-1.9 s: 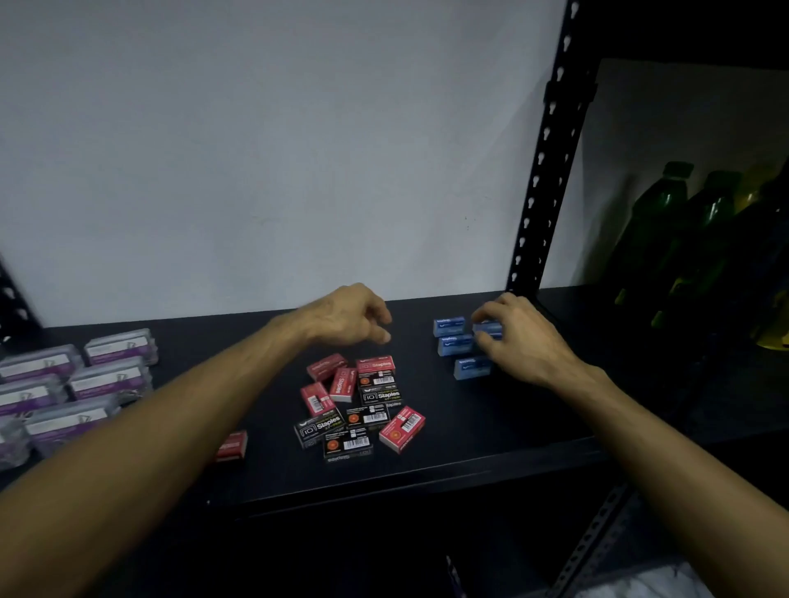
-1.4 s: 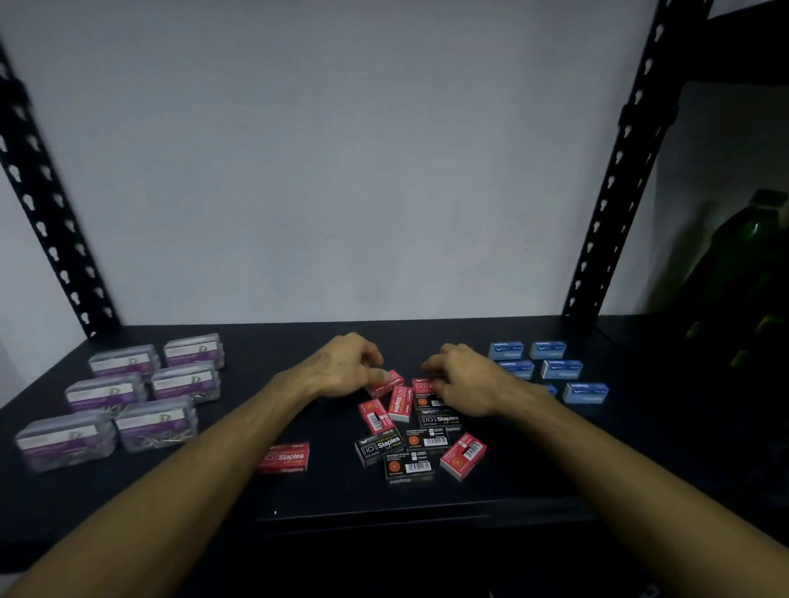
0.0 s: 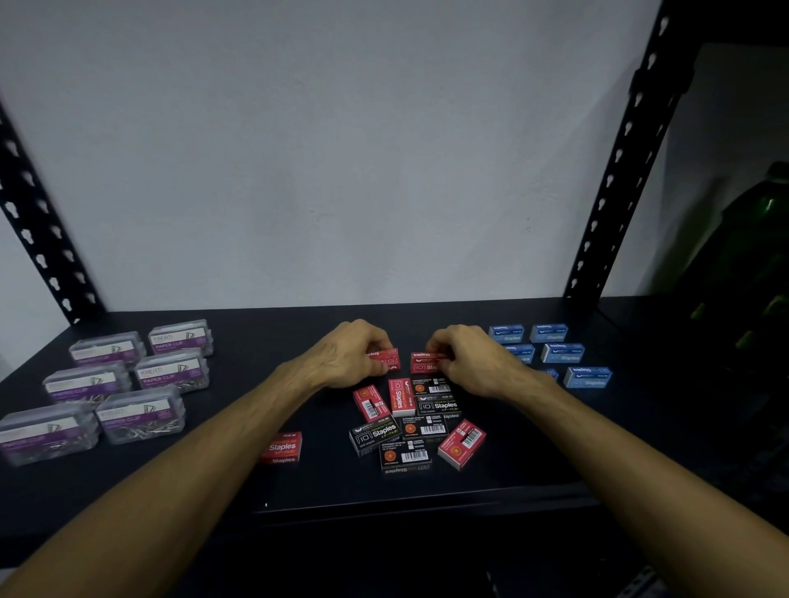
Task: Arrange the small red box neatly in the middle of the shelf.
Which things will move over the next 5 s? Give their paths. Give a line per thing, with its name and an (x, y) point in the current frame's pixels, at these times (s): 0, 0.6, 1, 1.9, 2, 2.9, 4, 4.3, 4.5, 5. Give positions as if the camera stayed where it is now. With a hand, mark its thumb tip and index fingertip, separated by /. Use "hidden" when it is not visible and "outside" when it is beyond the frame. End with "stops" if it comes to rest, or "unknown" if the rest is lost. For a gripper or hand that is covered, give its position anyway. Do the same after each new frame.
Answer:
small red staples box: (383, 359) (375, 349) (371, 354) (400, 340) stops
small red staples box: (428, 363) (426, 359) (426, 360) (436, 341) (436, 340) hidden (440, 339) stops
small red staples box: (371, 403) (371, 403) (371, 403) (371, 403) (371, 403) (371, 403) (361, 385) stops
left hand: (390, 365)/(393, 354) (378, 352)/(386, 332) (367, 359)/(367, 343) (398, 344)/(405, 333) (398, 343)/(405, 331) (375, 367)/(382, 352) (359, 373)/(356, 387) (360, 369)/(365, 373) (360, 372)/(367, 373) (360, 388)/(365, 377)
right hand: (436, 361)/(426, 352) (437, 355)/(428, 348) (436, 356)/(428, 348) (450, 339)/(438, 333) (451, 338)/(439, 332) (401, 379)/(401, 351) (400, 398)/(401, 370) (398, 395)/(398, 366) (400, 396)/(399, 366) (396, 389)/(398, 378)

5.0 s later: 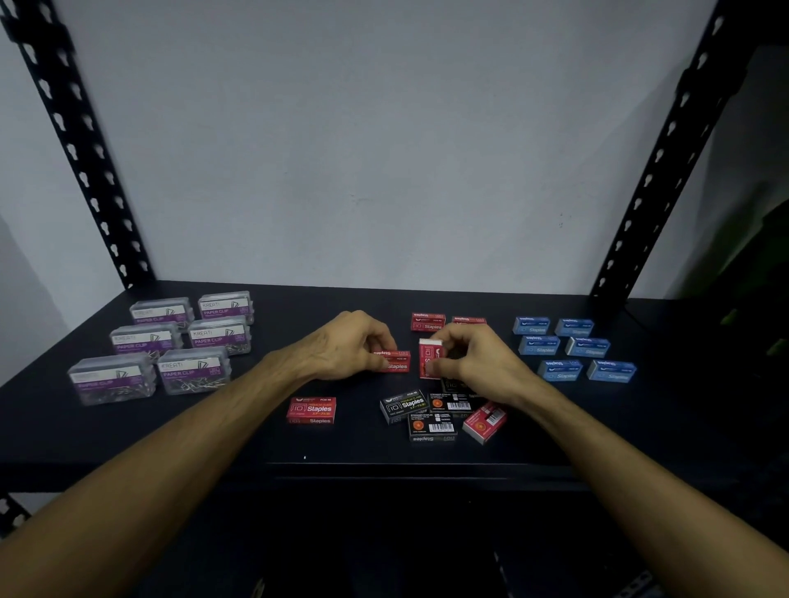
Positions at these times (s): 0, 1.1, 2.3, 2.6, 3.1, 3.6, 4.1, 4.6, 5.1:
small red staples box: (391, 361) (427, 337) stops
small red staples box: (430, 359) (467, 339) stops
small red staples box: (312, 409) (312, 409) (312, 409) (312, 409) (318, 407) (331, 396) (332, 390) (337, 386) (408, 347)
small red staples box: (485, 422) (485, 422) (485, 422) (485, 422) (483, 424) (483, 436) (481, 427) (478, 428) (484, 347)
left hand: (390, 364)/(396, 354) (424, 335)/(426, 323) (343, 331)/(345, 315) (331, 354)/(331, 337) (318, 424)/(326, 404) (333, 414)/(339, 389) (333, 400)/(345, 378) (343, 391)/(349, 379) (407, 347)/(416, 334)
right hand: (426, 366)/(428, 356) (479, 335)/(462, 327) (473, 359)/(457, 345) (486, 392)/(464, 379) (495, 435)/(466, 413) (489, 446)/(476, 421) (482, 413)/(464, 418) (477, 425)/(466, 417) (490, 342)/(481, 338)

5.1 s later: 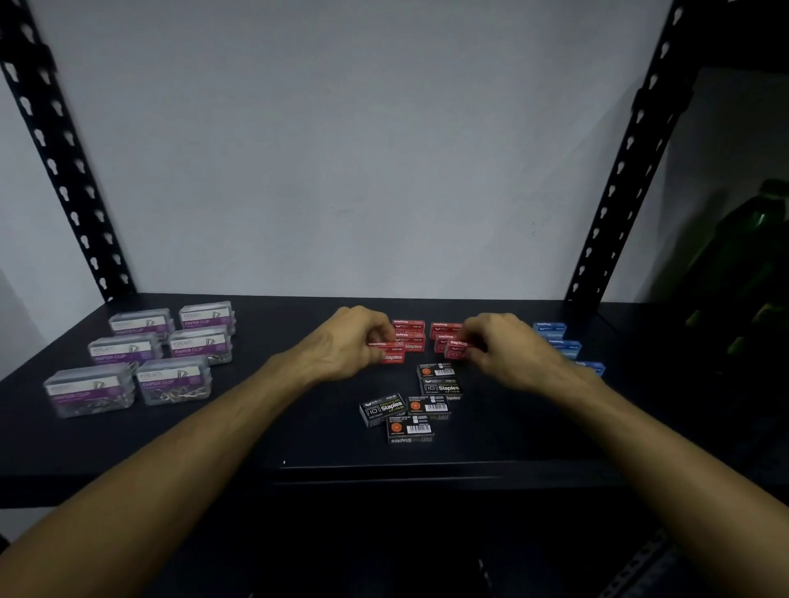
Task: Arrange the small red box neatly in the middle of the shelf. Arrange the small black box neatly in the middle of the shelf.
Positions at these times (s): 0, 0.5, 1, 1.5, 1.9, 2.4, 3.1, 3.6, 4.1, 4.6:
small red staples box: (387, 353) (406, 356) stops
small black staples box: (300, 364) (300, 364) (300, 364) (300, 364) (300, 363) (300, 363) (303, 372) (303, 370) (311, 373) (316, 372)
small black staples box: (383, 409) (383, 409) (383, 409) (383, 409) (383, 409) (378, 410) (380, 408) (374, 392) (372, 385) (371, 385)
left hand: (386, 352)/(394, 339) (400, 353)/(410, 342) (401, 353)/(412, 340) (406, 348)/(410, 331) (359, 346)/(363, 331) (305, 369)/(291, 355) (302, 381)/(302, 361) (304, 374)/(303, 364) (316, 369)/(335, 344) (314, 373)/(341, 352)
right hand: (465, 346)/(457, 342) (460, 351)/(450, 351) (458, 353)/(448, 354) (459, 345)/(454, 336) (426, 366)/(421, 355) (387, 407)/(373, 386) (386, 405)/(380, 395) (379, 393)/(374, 381) (380, 388)/(370, 373) (378, 384)/(370, 369)

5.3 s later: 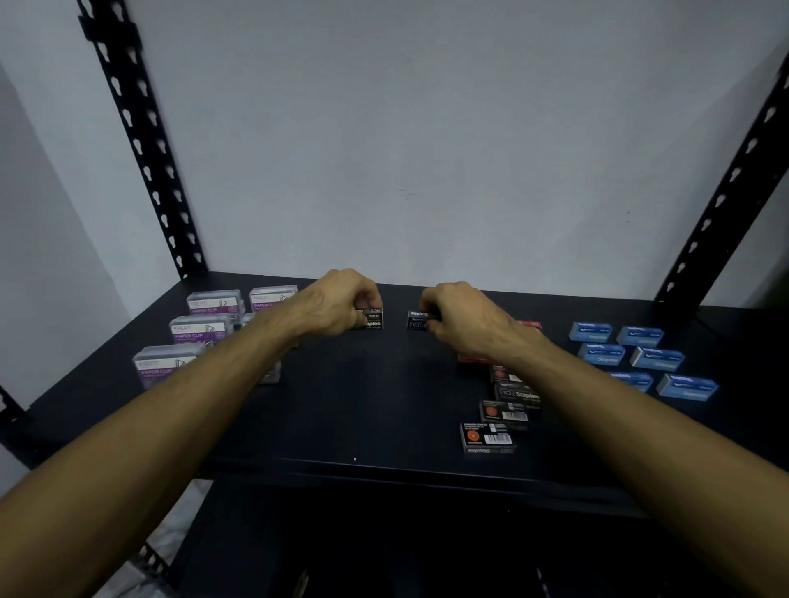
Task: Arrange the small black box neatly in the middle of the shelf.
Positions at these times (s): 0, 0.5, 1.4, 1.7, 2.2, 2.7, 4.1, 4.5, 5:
small black staples box: (420, 321) (405, 324) stops
small black staples box: (487, 438) (487, 438) (487, 438) (488, 436) (465, 428) (457, 416) (362, 343) stops
small black staples box: (504, 414) (504, 414) (504, 414) (507, 414) (511, 425) (517, 413) (409, 345) stops
left hand: (361, 320)/(377, 310) (360, 323)/(373, 314) (477, 426)/(477, 399) (490, 458)/(491, 424) (455, 424)/(460, 417) (450, 400)/(455, 403) (356, 340)/(358, 330) (355, 339)/(358, 328) (377, 315)/(377, 303)
right hand: (434, 320)/(429, 319) (420, 321)/(418, 324) (499, 387)/(483, 372) (511, 424)/(500, 394) (523, 436)/(515, 411) (534, 403)/(517, 408) (427, 338)/(420, 340) (419, 336)/(415, 339) (451, 318)/(444, 308)

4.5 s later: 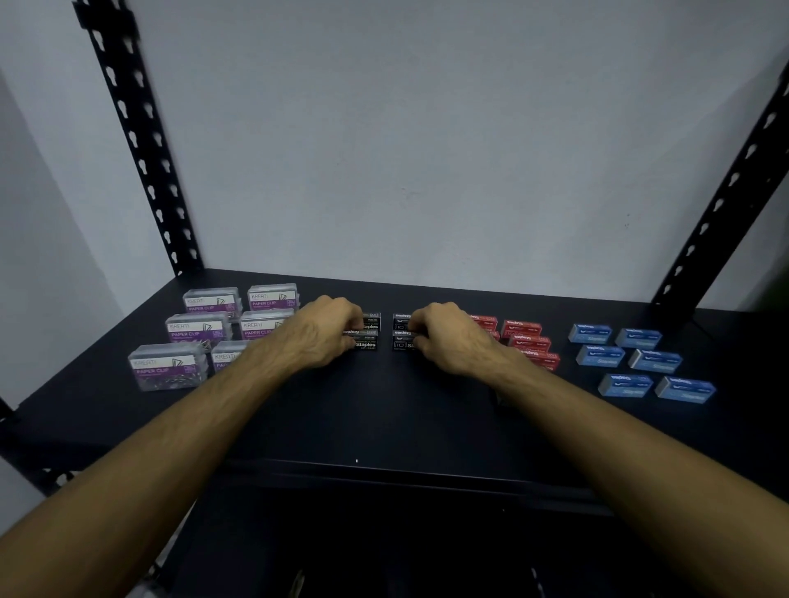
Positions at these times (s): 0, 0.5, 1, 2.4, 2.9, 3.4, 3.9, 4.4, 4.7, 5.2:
small black staples box: (515, 396) (515, 396) (515, 396) (521, 418) (530, 426) (533, 420) (534, 424) (528, 424) (474, 386) (409, 364)
small black staples box: (513, 379) (513, 379) (513, 379) (509, 388) (510, 382) (509, 380) (508, 380) (456, 388) (382, 371) (358, 363)
left hand: (355, 338)/(358, 328) (378, 315)/(378, 303) (486, 375)/(486, 364) (493, 398)/(500, 380) (494, 371)/(503, 366) (493, 360)/(503, 349) (504, 376)/(511, 358) (445, 382)/(454, 374) (376, 368)/(384, 358) (351, 355)/(358, 342)
right hand: (419, 336)/(415, 339) (452, 319)/(445, 309) (539, 361)/(523, 355) (534, 424)/(518, 390) (538, 421)/(527, 396) (539, 426)/(537, 407) (534, 429)/(532, 407) (530, 425)/(527, 421) (482, 387)/(477, 387) (423, 364)/(414, 363)

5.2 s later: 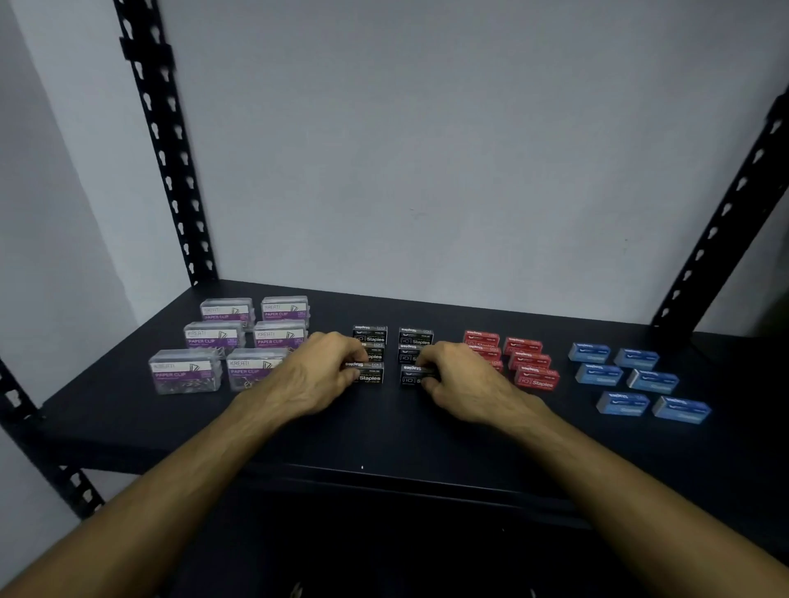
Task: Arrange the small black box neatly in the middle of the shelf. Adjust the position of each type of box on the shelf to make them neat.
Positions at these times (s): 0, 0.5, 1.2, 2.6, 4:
clear paper clip box with purple label: (186, 371) (186, 371) (186, 371) (223, 380) (242, 384)
clear paper clip box with purple label: (255, 367) (255, 367) hidden (297, 386) (304, 388)
left hand: (359, 365)/(365, 353) (358, 369)/(365, 356) (353, 331)/(356, 304) (213, 376)/(225, 354) (226, 325)/(236, 316)
right hand: (428, 377)/(419, 375) (421, 377)/(415, 374) (383, 351)/(382, 318) (292, 380)/(280, 358) (276, 317)/(271, 317)

